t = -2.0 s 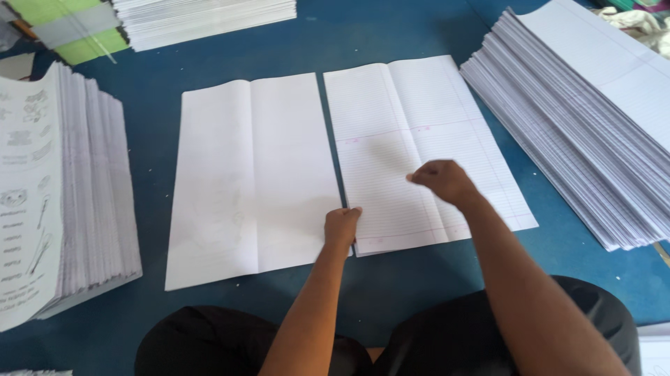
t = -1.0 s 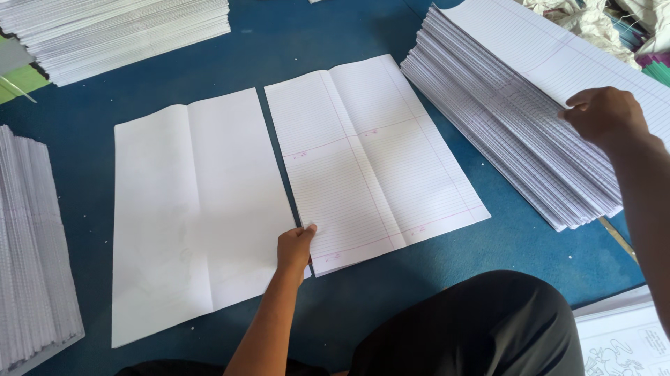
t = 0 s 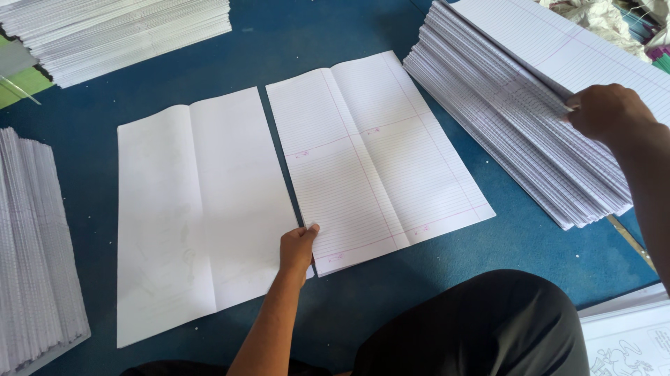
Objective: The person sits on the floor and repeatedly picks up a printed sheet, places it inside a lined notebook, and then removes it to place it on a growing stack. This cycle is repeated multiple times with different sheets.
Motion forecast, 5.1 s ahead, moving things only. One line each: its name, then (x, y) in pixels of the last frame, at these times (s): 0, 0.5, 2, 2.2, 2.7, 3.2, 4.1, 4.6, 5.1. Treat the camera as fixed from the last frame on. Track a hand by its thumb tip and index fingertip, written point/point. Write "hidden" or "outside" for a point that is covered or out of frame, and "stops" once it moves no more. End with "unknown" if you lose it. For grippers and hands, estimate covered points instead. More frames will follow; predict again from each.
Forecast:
folded bundle of lined pages: (576, 54) (586, 65) (411, 105) (411, 130) (416, 136) (418, 138) (418, 143) (448, 166) hidden
lined sheet with pink margins: (370, 160) (370, 160) (354, 168) (348, 170) (345, 168) (346, 168) (357, 155) (387, 131) (408, 147)
left hand: (316, 225)/(322, 235) (316, 224)/(322, 234) (325, 222)/(330, 234) (324, 223)/(330, 237) (321, 225)/(327, 238) (322, 226)/(326, 242) (371, 184)/(377, 184) (423, 175)/(428, 179) (385, 197)/(398, 193)
right hand: (563, 118)/(567, 102) (560, 117)/(562, 97) (440, 101)/(448, 85) (433, 124)/(441, 110) (444, 135)/(450, 123) (448, 138)/(453, 130) (444, 143)/(449, 139) (434, 139)/(449, 144) (438, 157)/(443, 153)

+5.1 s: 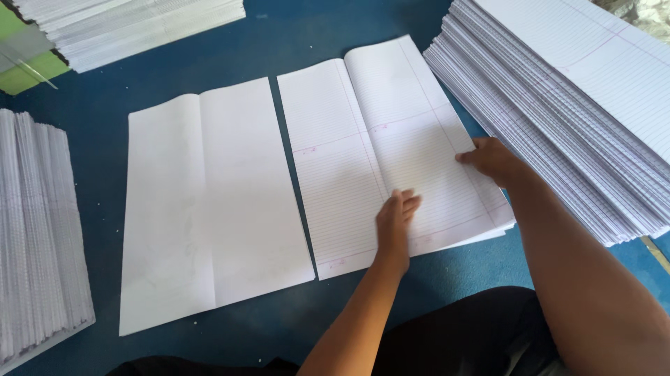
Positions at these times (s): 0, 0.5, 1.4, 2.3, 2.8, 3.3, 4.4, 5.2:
lined sheet with pink margins: (424, 144) (406, 142) (368, 144) (362, 139) (326, 155) (333, 164) stops
left hand: (396, 195)/(410, 191) (370, 219)/(379, 217) (346, 226)/(355, 222) (336, 215)/(341, 220) (218, 220)/(218, 223) (194, 259)/(170, 258) (170, 238)/(181, 256) (168, 240)/(171, 251)
right hand: (455, 156)/(461, 151) (435, 158)/(443, 155) (396, 153)/(411, 157) (396, 167)/(397, 160) (360, 185)/(361, 178) (370, 196)/(373, 188) stops

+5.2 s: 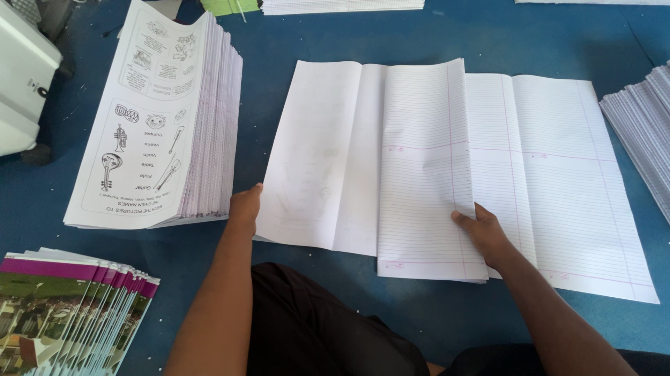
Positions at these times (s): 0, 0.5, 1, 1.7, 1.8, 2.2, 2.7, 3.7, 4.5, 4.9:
left hand: (263, 181)/(258, 191) (279, 189)/(268, 198) (270, 193)/(257, 190) (267, 181)/(269, 186) (269, 182)/(268, 187) (276, 187)/(264, 174) (274, 175)/(274, 188) (279, 190)/(275, 201) (278, 183)/(273, 191) (270, 195)/(267, 197)

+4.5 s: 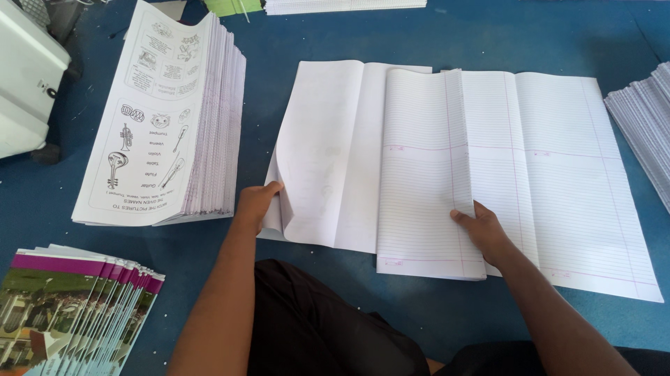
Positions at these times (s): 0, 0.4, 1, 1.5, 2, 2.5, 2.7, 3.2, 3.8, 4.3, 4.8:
lined sheet with pink margins: (426, 171) (427, 171) (426, 171) (426, 171) (426, 170) (428, 169) (429, 165) (414, 145) (406, 146) (414, 149) (418, 153)
printed sheet with instrument pictures: (334, 155) (331, 155) (331, 154) (331, 154) (331, 153) (334, 153) (336, 152) (340, 144) (340, 139) (368, 138) (378, 137)
left hand: (282, 182)/(277, 190) (273, 193)/(271, 195) (268, 195)/(257, 201) (266, 195)/(261, 198) (269, 188)/(263, 192) (283, 186)/(274, 190) (290, 182)/(283, 191) (307, 175)/(304, 171) (326, 172)/(330, 168) (360, 177)/(365, 172) (376, 184)/(379, 180)
right hand: (453, 212)/(458, 207) (453, 212)/(459, 207) (453, 212)/(457, 208) (452, 212)/(457, 208) (452, 211)/(455, 207) (454, 210)/(459, 204) (457, 203)/(460, 197) (439, 181)/(441, 177) (432, 182)/(433, 177) (428, 185)/(430, 180) (429, 186)/(429, 181)

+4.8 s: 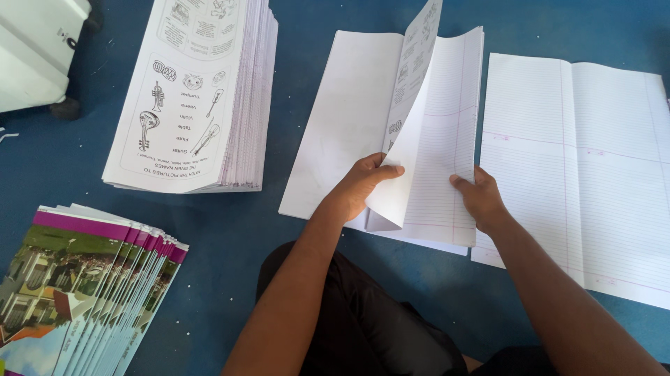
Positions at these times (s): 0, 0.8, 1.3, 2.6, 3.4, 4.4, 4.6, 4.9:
lined sheet with pink margins: (445, 141) (452, 149) (454, 149) (461, 156) hidden hidden hidden hidden
printed sheet with instrument pictures: (408, 120) (418, 121) (419, 119) (422, 128) (421, 136) stops
left hand: (403, 170)/(403, 166) (414, 175)/(414, 171) (414, 175)/(415, 171) (427, 195)/(428, 203) (370, 175)/(367, 173) (387, 174)/(393, 181) (385, 171)/(390, 178) (383, 167)/(392, 175)
right hand: (452, 177)/(452, 171) (452, 180)/(453, 174) (453, 182)/(455, 176) (449, 184)/(451, 178) (444, 189)/(444, 188) (447, 185)/(444, 183) (451, 177)/(450, 182) (463, 170)/(456, 184)

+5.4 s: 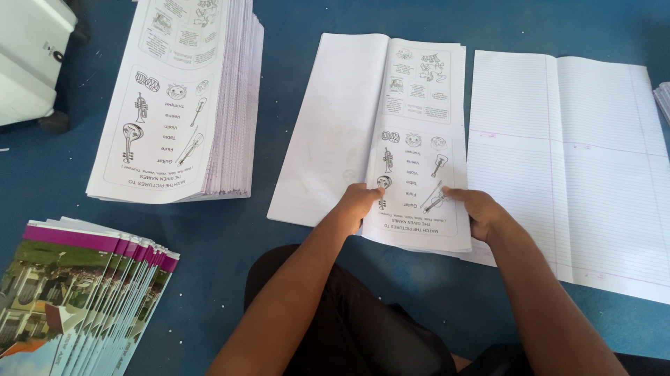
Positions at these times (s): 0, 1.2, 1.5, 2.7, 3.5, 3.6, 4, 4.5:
printed sheet with instrument pictures: (421, 141) (423, 134) (425, 107) (442, 45) (461, 47) (458, 47) (458, 48) (443, 58)
left hand: (384, 188)/(382, 193) (381, 181)/(386, 184) (372, 144)/(381, 148) (381, 62)/(390, 57) (391, 129)/(392, 117) (388, 131)/(390, 126) (386, 126)/(394, 117) (382, 151)/(388, 145)
right hand: (444, 191)/(441, 196) (442, 190)/(445, 184) (441, 178)/(440, 170) (483, 78)/(487, 54) (460, 117)/(473, 96) (461, 118)/(473, 99) (461, 111)/(470, 92) (447, 143)/(454, 126)

